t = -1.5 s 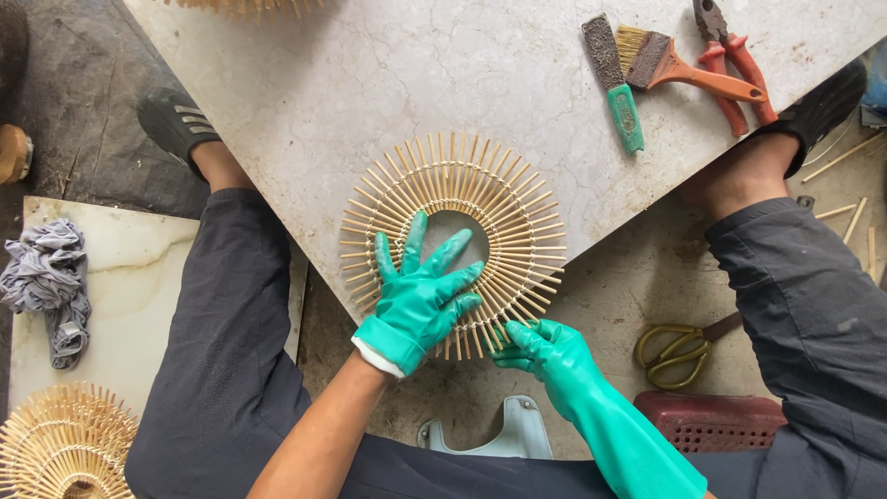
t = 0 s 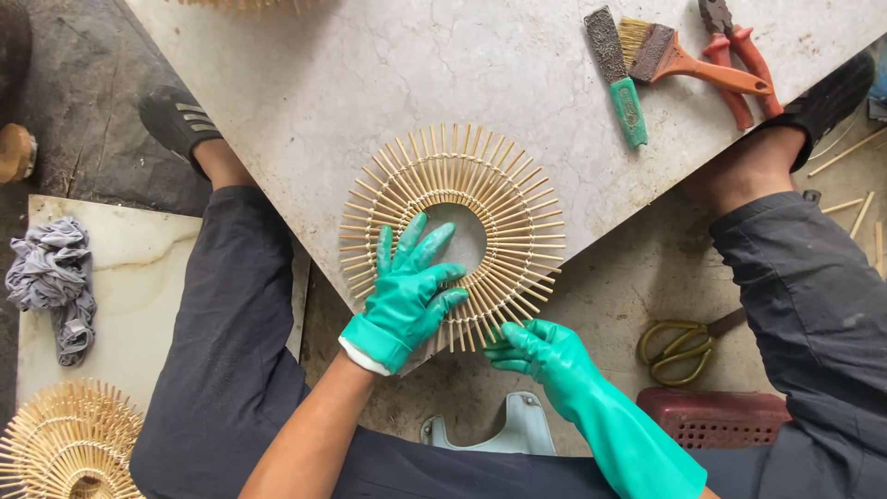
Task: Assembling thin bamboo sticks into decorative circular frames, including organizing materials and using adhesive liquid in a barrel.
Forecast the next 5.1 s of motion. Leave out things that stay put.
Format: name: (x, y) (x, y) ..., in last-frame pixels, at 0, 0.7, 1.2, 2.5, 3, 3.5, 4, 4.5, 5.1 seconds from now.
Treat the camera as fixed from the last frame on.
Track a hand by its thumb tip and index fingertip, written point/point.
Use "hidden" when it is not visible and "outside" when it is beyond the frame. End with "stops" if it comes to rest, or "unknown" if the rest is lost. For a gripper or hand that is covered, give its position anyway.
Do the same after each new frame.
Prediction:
left hand: (462, 299)/(462, 273) (462, 296)/(474, 266) (465, 299)/(475, 262) (455, 297)/(473, 266) (459, 302)/(473, 271) (467, 301)/(475, 275) (474, 295)/(481, 262) stops
right hand: (513, 326)/(502, 329) (511, 329)/(503, 328) (511, 329)/(501, 331) (495, 337)/(491, 336) (512, 324)/(506, 329) (516, 327)/(510, 325) (525, 321)/(517, 320) (521, 318)/(510, 320) (528, 324)/(517, 326)

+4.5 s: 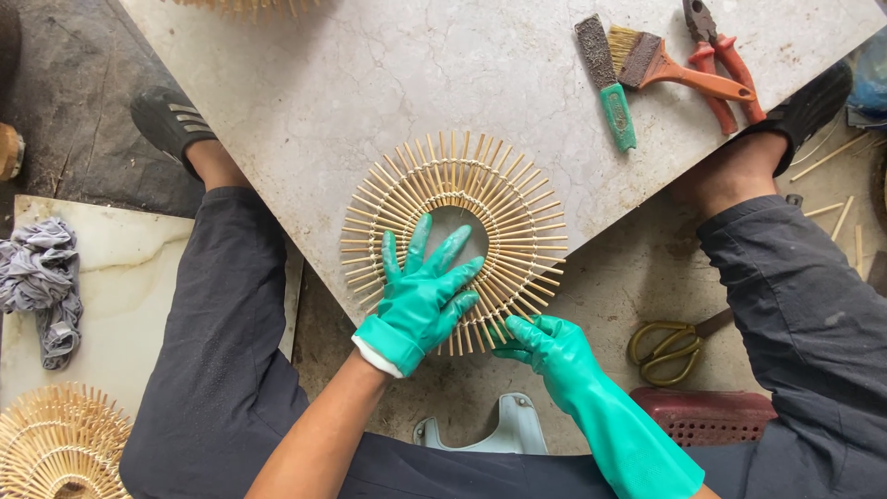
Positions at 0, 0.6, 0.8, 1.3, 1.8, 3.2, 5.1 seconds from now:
circular bamboo stick frame: (453, 243) (450, 239) (450, 241) (448, 241) (444, 237) (447, 239) (427, 262)
left hand: (472, 300)/(479, 264) (459, 296)/(475, 262) (459, 298)/(475, 265) (463, 298)/(471, 262) (463, 296)/(467, 253) (455, 296)/(463, 275) (416, 303)/(395, 266)

